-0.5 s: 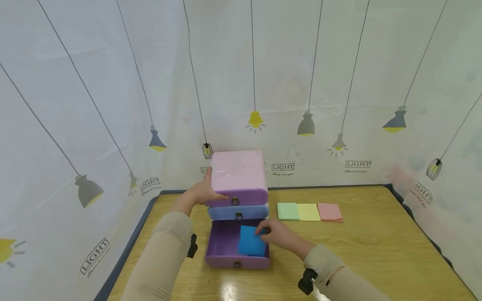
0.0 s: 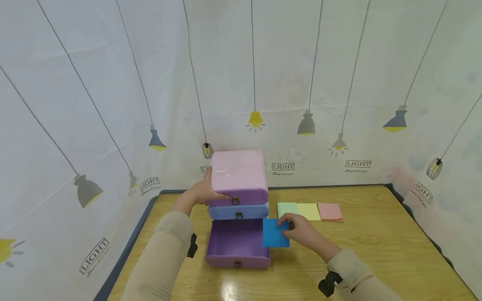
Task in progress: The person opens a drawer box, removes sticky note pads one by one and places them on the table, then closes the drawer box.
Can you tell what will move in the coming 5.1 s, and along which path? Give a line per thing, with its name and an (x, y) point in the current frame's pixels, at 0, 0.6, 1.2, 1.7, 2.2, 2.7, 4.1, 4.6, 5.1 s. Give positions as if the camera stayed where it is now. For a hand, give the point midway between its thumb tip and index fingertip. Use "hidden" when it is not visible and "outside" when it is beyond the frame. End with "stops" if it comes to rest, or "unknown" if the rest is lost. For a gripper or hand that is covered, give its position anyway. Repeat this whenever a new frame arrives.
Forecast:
blue sticky note pad: (276, 233) (308, 234) (334, 242) (349, 240) (360, 233) (359, 223) (349, 212) (346, 210) (345, 210)
right hand: (279, 225) (307, 227) (331, 236) (343, 237) (354, 230) (353, 222) (346, 213) (342, 212) (336, 210)

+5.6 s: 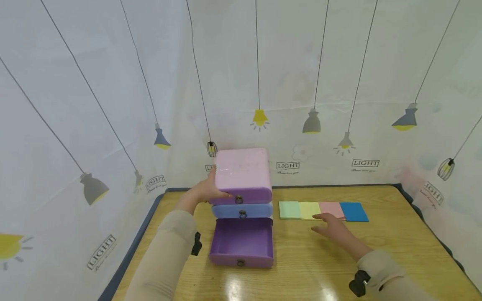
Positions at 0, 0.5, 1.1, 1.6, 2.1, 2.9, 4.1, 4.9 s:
purple plastic drawer: (242, 245) (242, 245) (243, 244) (243, 239) (242, 232) (244, 226) stops
right hand: (308, 219) (276, 237) (269, 240) (268, 236) (270, 225) (272, 214) (273, 210) (285, 210)

